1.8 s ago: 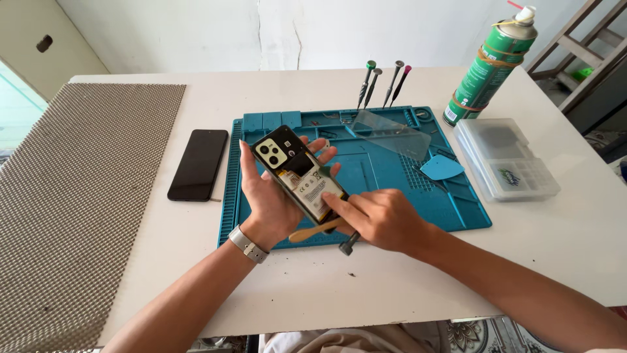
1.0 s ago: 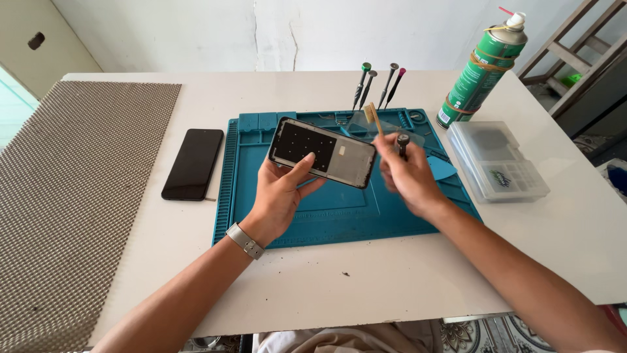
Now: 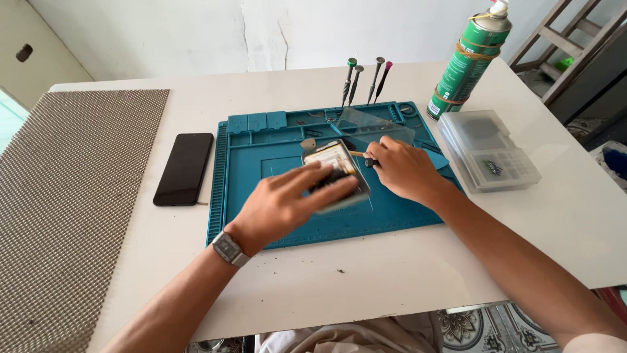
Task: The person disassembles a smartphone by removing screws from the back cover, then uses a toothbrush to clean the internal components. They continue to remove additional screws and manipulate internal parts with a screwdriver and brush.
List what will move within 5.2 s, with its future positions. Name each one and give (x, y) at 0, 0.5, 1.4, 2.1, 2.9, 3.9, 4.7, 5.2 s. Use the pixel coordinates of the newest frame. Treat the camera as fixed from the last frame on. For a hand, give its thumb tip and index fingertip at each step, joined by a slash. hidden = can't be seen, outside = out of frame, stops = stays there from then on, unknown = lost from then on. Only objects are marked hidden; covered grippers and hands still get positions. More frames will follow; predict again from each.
opened smartphone body: (335, 176) (339, 186) (327, 180) (326, 176) (338, 192) (343, 191) stops
wooden toothbrush: (364, 155) (367, 165) (362, 168) stops
dark gray metal precision screwdriver: (374, 162) (374, 160) (393, 162) (386, 168) (377, 176) (331, 202) (333, 190) (330, 207)
left hand: (326, 195)/(353, 181) (336, 206)/(363, 203) (306, 167)/(311, 167) (300, 161)/(315, 159) (311, 193)/(311, 177) (314, 200)/(310, 182) (315, 198)/(313, 177) (316, 198)/(315, 177)
right hand: (376, 166)/(374, 159) (376, 162)/(370, 154) (367, 148)/(359, 156) (334, 209)/(340, 155) (359, 169)/(347, 172) (319, 204)/(309, 189) (320, 192)/(308, 178) (317, 199)/(313, 180)

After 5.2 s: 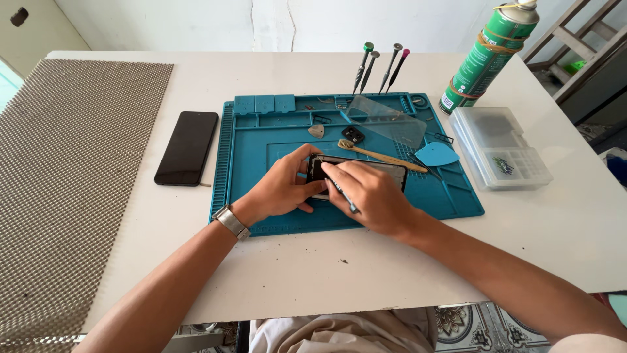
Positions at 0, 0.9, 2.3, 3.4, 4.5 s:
opened smartphone body: (357, 179) (353, 178) (348, 174) (356, 179) (348, 195)
dark gray metal precision screwdriver: (342, 194) (345, 190) (415, 182) (414, 152) (400, 165)
left hand: (327, 184)/(327, 163) (326, 182)/(325, 162) (321, 180)/(319, 157) (323, 180)/(323, 161) (333, 191)/(330, 187)
right hand: (329, 185)/(327, 166) (342, 187)/(339, 168) (409, 173)/(402, 170) (408, 139)/(381, 148) (369, 164)/(370, 166)

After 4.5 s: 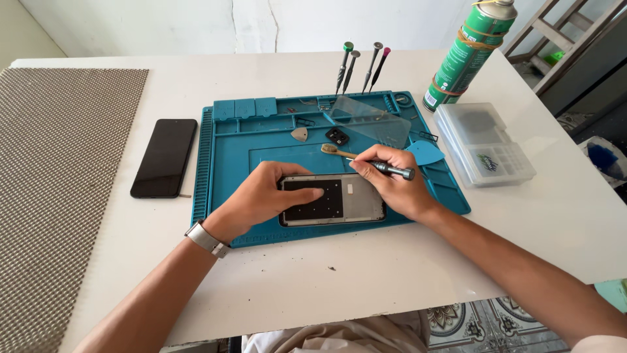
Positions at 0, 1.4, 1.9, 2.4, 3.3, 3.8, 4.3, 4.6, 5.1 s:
opened smartphone body: (332, 200) (328, 193) (327, 194) (321, 194) stops
dark gray metal precision screwdriver: (384, 168) (401, 163) (396, 172) (388, 174) stops
left hand: (317, 197)/(314, 192) (329, 217)/(329, 197) (328, 221)/(331, 197) (299, 228)/(308, 196) (291, 228)/(295, 194) stops
right hand: (353, 168)/(353, 169) (376, 158)/(373, 163) (373, 160)/(369, 171) (366, 160)/(372, 175) (366, 158)/(368, 170) (364, 160)/(378, 178) (365, 159)/(370, 179) (367, 160)/(373, 181) (366, 161)/(374, 186)

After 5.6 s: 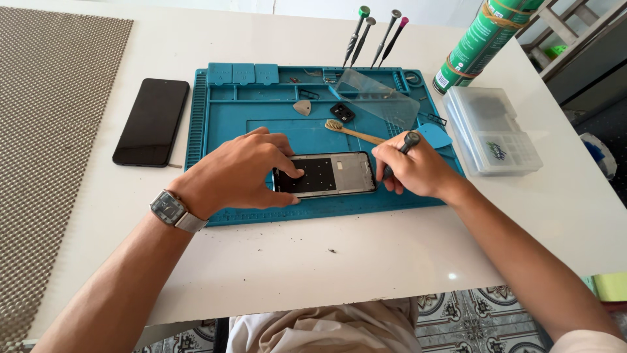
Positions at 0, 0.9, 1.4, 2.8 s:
dark gray metal precision screwdriver: (399, 154) (339, 164) (311, 171) (312, 167)
left hand: (292, 204)/(297, 176) (273, 213)/(304, 173) (243, 181)/(283, 186) (278, 159)/(279, 155)
right hand: (377, 148)/(384, 181) (319, 155)/(322, 186) (289, 163)/(293, 194) (287, 158)/(283, 184)

